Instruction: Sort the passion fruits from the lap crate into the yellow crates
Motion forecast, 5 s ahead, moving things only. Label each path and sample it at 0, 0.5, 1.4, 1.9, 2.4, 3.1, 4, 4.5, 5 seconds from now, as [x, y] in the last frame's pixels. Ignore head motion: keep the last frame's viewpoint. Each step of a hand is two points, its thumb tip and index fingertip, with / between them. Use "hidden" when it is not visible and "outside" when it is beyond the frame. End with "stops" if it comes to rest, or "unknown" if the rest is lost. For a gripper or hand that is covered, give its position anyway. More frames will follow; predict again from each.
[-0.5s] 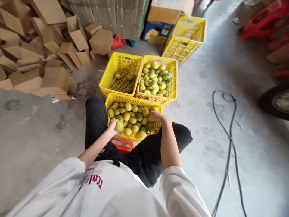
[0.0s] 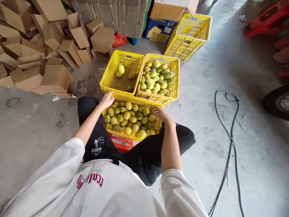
shallow yellow crate of passion fruits: [131, 118] [130, 117] [134, 113] [131, 110] [130, 110] [133, 112] stops
large pale green passion fruit: hidden hidden hidden hidden hidden hidden hidden [121, 114] [133, 113]
yellow passion fruit: hidden [112, 111] [112, 111] [112, 111] [112, 111] [112, 111] [112, 111] [111, 111] [125, 124]
left hand: [115, 96]/[112, 90] [106, 113]/[105, 113] [108, 111]/[109, 107] [110, 111]/[109, 110] [109, 111]/[108, 109] [108, 111]/[108, 110] [107, 110]/[107, 110] [109, 111]/[104, 105] [128, 123]/[125, 119]
right hand: [153, 112]/[151, 109] [158, 125]/[161, 123] [161, 127]/[167, 128] [110, 130]/[108, 125] [111, 127]/[109, 123] [113, 124]/[107, 121] [114, 125]/[113, 119] [117, 114]/[120, 112] [128, 114]/[133, 109]

